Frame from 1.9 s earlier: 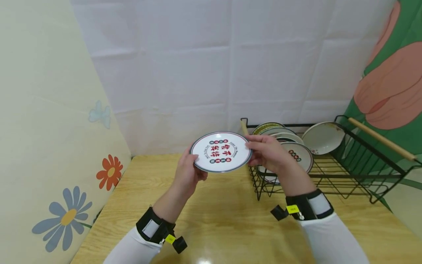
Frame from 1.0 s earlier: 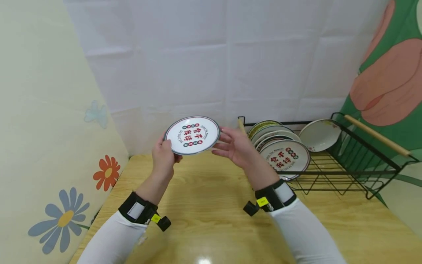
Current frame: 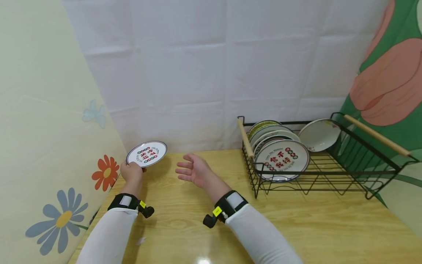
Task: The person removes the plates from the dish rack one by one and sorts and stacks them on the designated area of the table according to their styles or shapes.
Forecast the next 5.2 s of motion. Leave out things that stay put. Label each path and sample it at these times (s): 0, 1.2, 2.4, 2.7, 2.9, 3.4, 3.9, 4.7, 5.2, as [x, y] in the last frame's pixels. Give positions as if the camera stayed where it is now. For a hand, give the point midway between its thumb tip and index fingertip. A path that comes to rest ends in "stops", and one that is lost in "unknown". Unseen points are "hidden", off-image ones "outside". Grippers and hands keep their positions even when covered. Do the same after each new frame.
white plate with red characters: [147, 154] [148, 164] [152, 164] stops
left hand: [137, 161] [138, 170] [141, 174] stops
right hand: [194, 155] [189, 166] [189, 168] [189, 168] [190, 167] [192, 164] [201, 154] [229, 140] [259, 111]

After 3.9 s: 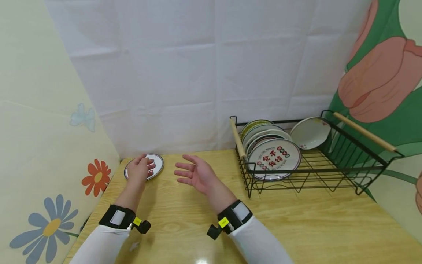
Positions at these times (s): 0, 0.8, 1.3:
left hand: [154, 156] [200, 160] [222, 162]
right hand: [194, 155] [221, 140] [250, 110]

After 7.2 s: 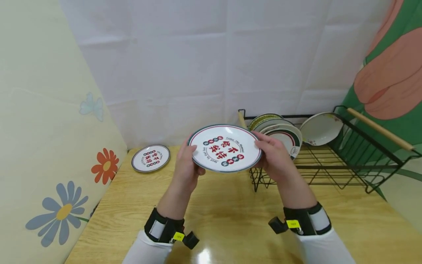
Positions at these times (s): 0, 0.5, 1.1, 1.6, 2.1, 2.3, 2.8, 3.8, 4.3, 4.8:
white plate with red characters: [226, 148] [224, 147] [225, 146] [215, 136] [184, 129] [173, 132] [155, 145] [148, 155] stops
left hand: [204, 139] [205, 139] [203, 138] [194, 133] [167, 130] [158, 134] [139, 148] [136, 161] stops
right hand: [261, 135] [260, 135] [260, 132] [251, 133] [233, 139] [223, 144] [202, 159] [197, 170] stops

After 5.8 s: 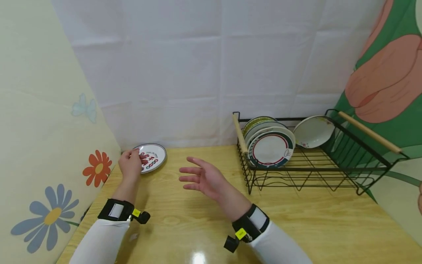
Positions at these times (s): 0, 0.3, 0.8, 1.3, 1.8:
left hand: [146, 150] [169, 148] [207, 150] [230, 156] [244, 160]
right hand: [198, 159] [211, 149] [236, 134] [277, 114] [285, 101]

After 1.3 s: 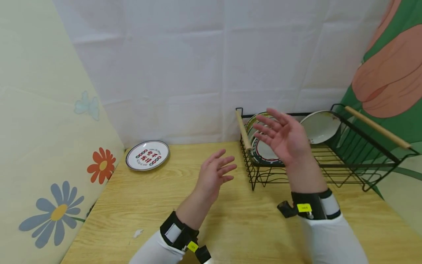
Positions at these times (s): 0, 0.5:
left hand: [233, 153] [247, 157]
right hand: [281, 110] [289, 97]

